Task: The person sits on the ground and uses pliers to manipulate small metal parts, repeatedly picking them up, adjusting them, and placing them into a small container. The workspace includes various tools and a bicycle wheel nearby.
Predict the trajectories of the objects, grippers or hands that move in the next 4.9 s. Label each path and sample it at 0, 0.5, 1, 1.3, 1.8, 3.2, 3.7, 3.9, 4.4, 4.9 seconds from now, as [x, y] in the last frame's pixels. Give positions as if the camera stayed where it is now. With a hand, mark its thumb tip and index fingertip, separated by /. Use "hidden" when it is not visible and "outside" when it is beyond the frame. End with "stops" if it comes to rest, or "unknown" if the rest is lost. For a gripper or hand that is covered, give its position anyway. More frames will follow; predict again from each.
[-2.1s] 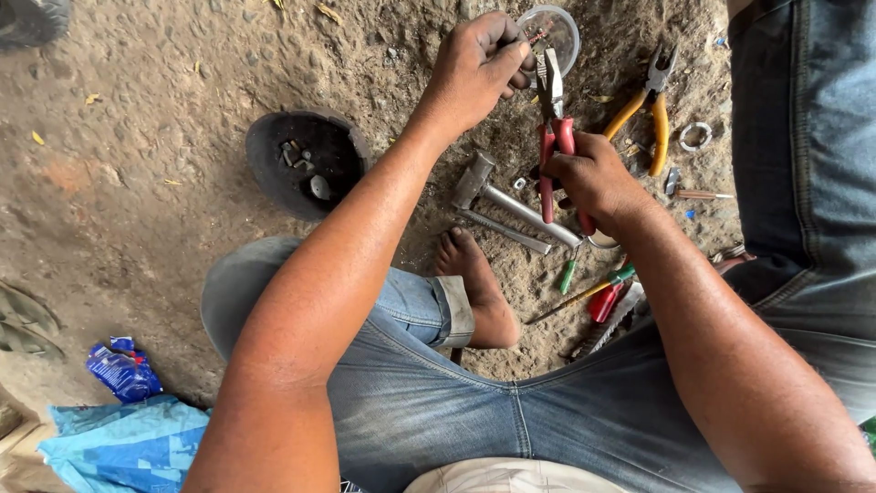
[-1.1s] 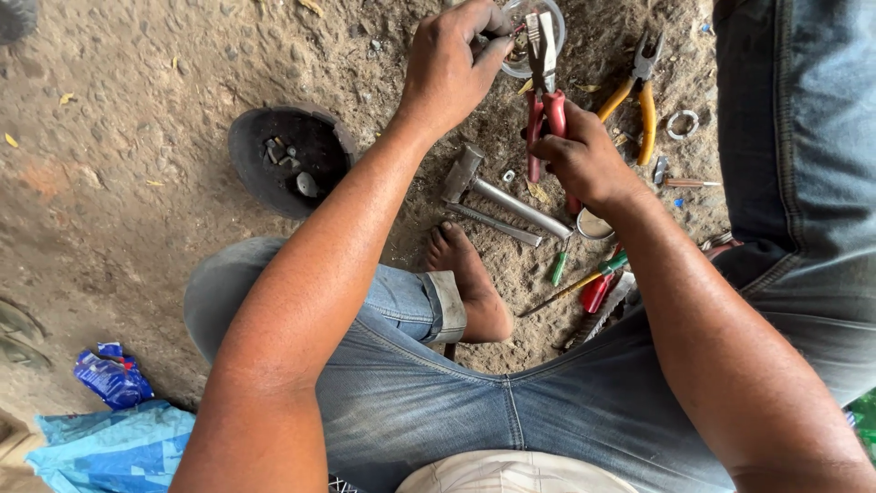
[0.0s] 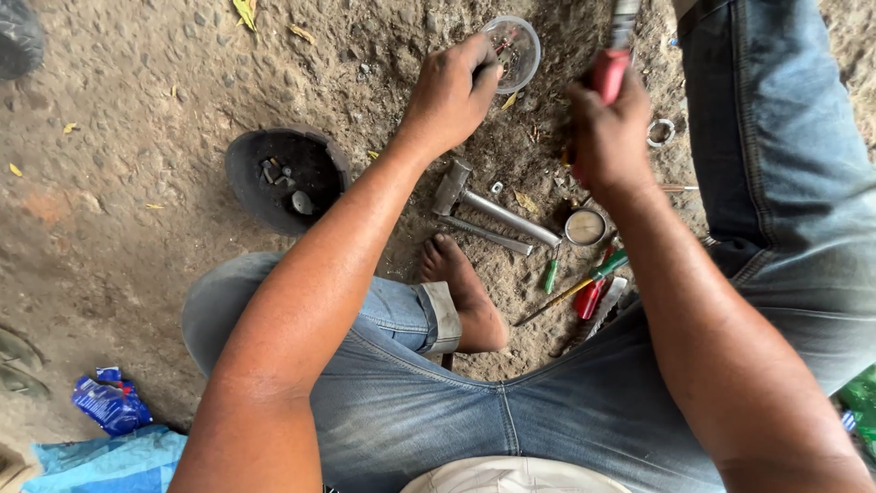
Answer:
red-handled pliers: [612, 71] [546, 90] [565, 76] [580, 32] [577, 32] [861, 2] [773, 13] [734, 17] [626, 31] [624, 29]
left hand: [497, 65]/[489, 78] [518, 55]/[518, 44] [498, 105]/[499, 95] [598, 222]/[602, 207] unknown
right hand: [572, 91]/[585, 77] [548, 129]/[554, 112] [553, 116]/[568, 103] [565, 79]/[583, 60] [563, 71]/[578, 52] [790, 36]/[801, 32] unknown

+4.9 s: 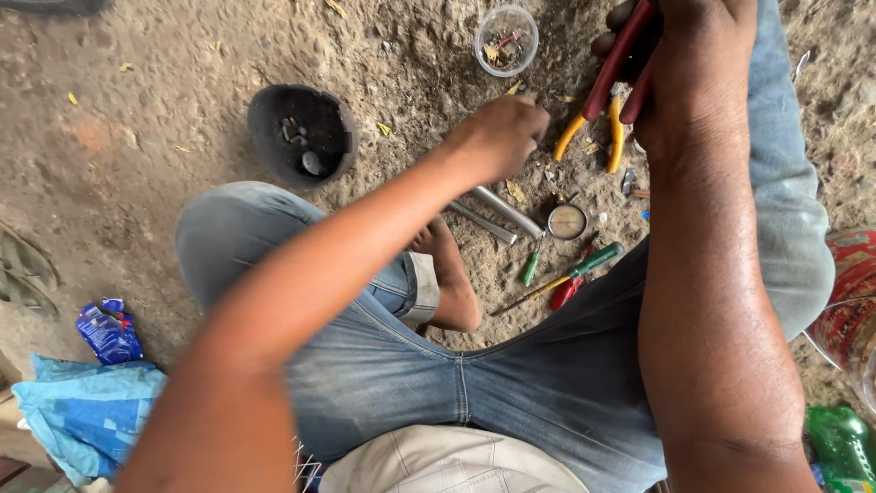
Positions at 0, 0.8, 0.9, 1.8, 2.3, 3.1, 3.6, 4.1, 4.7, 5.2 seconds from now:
red-handled pliers: [632, 41] outside outside [569, 9] [541, 42] [530, 80] [523, 75] [571, 37] [579, 13] [607, 26]
small metal pin: hidden [535, 24] [538, 26] [523, 3] outside hidden hidden [510, 57] outside hidden
left hand: [526, 131]/[531, 137] [523, 29]/[515, 16] [526, 33]/[520, 24] [511, 50]/[517, 44] outside/[490, 13] [510, 22]/[502, 25] [489, 19]/[481, 29] [504, 55]/[501, 50] [500, 11]/outside [488, 34]/[488, 30]
right hand: outside [551, 28]/outside [550, 31]/outside [530, 35]/outside [521, 69]/[521, 43] [494, 91]/[493, 103] [518, 76]/[505, 78] [522, 58]/[537, 40] [537, 66]/[543, 38] [572, 55]/[573, 57]

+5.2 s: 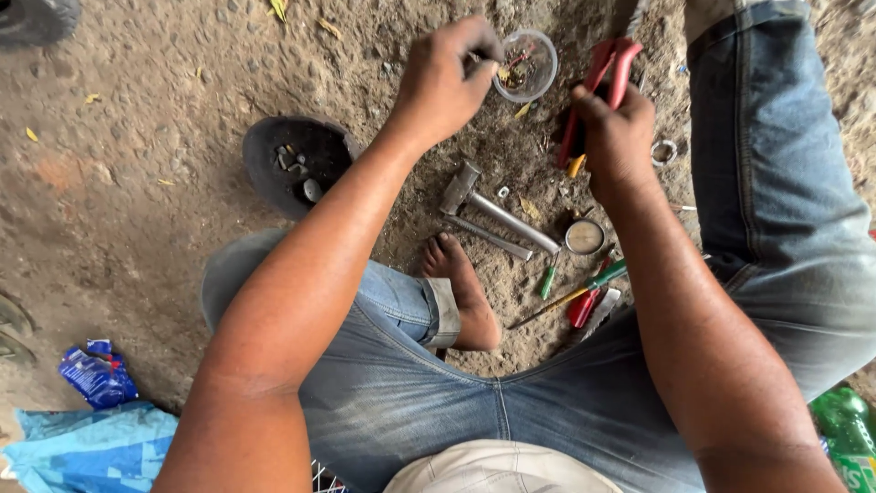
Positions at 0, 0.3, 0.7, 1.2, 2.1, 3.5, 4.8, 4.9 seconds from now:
red-handled pliers: [613, 60] [613, 50] [596, 68] [712, 83] [540, 134] [545, 146] stops
small metal pin: hidden hidden hidden hidden [523, 58] [526, 78] stops
left hand: [494, 68]/[495, 65] [475, 112]/[506, 96] [476, 111]/[485, 103] [517, 55]/[513, 55] [514, 56]/[507, 65] [521, 85]/[514, 84] [518, 86]/[513, 91] [518, 88]/[515, 94]
right hand: [580, 88]/[579, 89] [580, 83]/[581, 87] [573, 83]/[573, 84] [632, 144]/[627, 139] [526, 171]/[529, 163] [526, 190]/[536, 192] [524, 180]/[537, 169] [525, 182]/[540, 177]

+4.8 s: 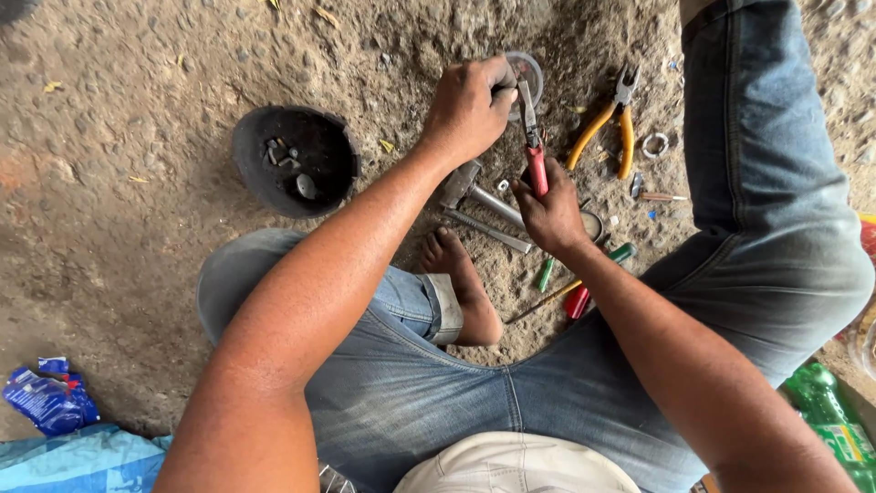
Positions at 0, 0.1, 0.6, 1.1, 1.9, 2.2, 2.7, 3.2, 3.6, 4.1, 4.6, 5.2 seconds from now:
red-handled pliers: [535, 152] [536, 153] [530, 152] [525, 152] [518, 155] [519, 155] [515, 155] [514, 155] [519, 156] [519, 152] [554, 137] [538, 145]
small metal pin: [517, 82] [519, 85] [520, 85] [504, 86] [499, 89] [497, 90] [496, 94] [496, 90] [498, 88] [493, 88] [501, 87] [511, 86]
left hand: [509, 91]/[505, 96] [509, 92]/[506, 99] [507, 90]/[504, 94] [495, 92]/[493, 97] [488, 92]/[484, 99] [490, 93]/[488, 99] [489, 95]/[487, 97] [481, 93]/[483, 96] [480, 93]/[481, 94] [486, 94]/[484, 95] [489, 85]/[490, 89] [496, 82]/[496, 84]
right hand: [514, 184]/[526, 172] [515, 185]/[528, 180] [508, 186]/[517, 161] [506, 186]/[522, 160] [504, 187]/[514, 163] [506, 189]/[508, 182] [501, 191]/[509, 164] [504, 190]/[507, 180] [505, 189]/[507, 173] [501, 185]/[515, 160] [525, 172]/[541, 158] [527, 179]/[537, 179]

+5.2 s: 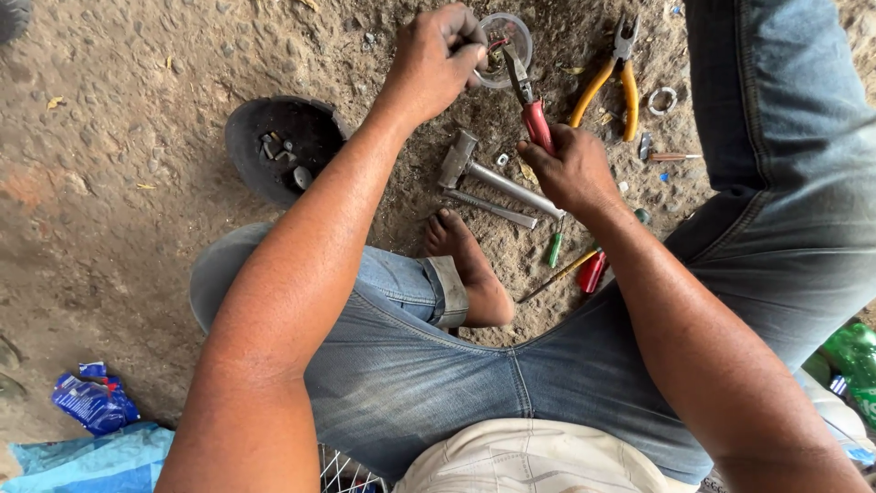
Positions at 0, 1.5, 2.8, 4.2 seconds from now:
red-handled pliers: [531, 108] [530, 92] [669, 31] [703, 59]
left hand: [477, 46]/[476, 48] [492, 51]/outside [484, 70]/[478, 75] [576, 33]/[581, 36]
right hand: [522, 147]/[535, 146] [523, 128]/[534, 131] [632, 54]/[631, 60] [696, 28]/[685, 41]

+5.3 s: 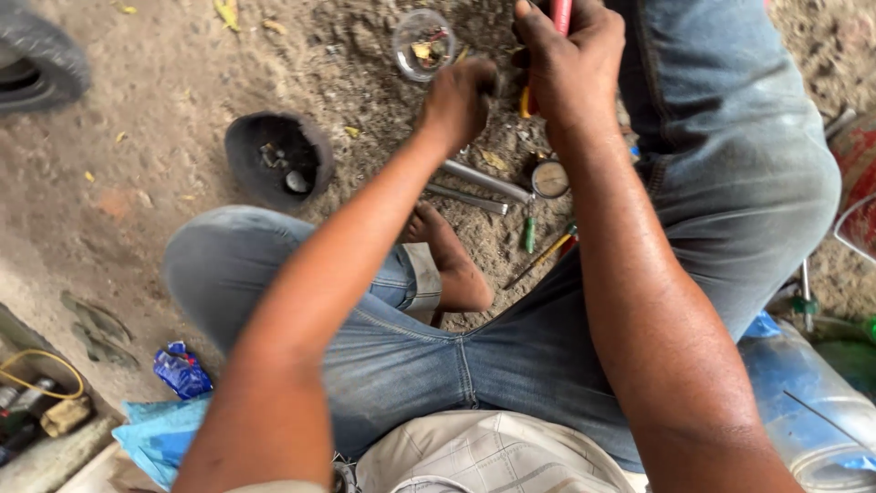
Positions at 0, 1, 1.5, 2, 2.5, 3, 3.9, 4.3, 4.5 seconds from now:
red-handled pliers: [560, 16] [423, 53] [421, 40] [393, 78] [400, 87] [406, 92] [406, 89] [447, 88] [450, 82]
small metal pin: hidden hidden [385, 61] [359, 32] [363, 35] [367, 38] [349, 28] hidden hidden
left hand: [473, 85]/[488, 87] [411, 73]/[416, 66] [383, 60]/[371, 69] [354, 33]/[347, 54] [368, 47]/[363, 53] [361, 40]/[357, 52] [340, 25]/[344, 36] [340, 29]/[337, 57] [354, 36]/[337, 62]
right hand: [521, 3]/[523, 17] [420, 86]/[428, 80] [417, 91]/[420, 72] [396, 129]/[394, 107] [392, 122]/[405, 137] [400, 129]/[411, 124] [407, 130]/[423, 133] [454, 127]/[474, 124] [456, 126]/[478, 111]

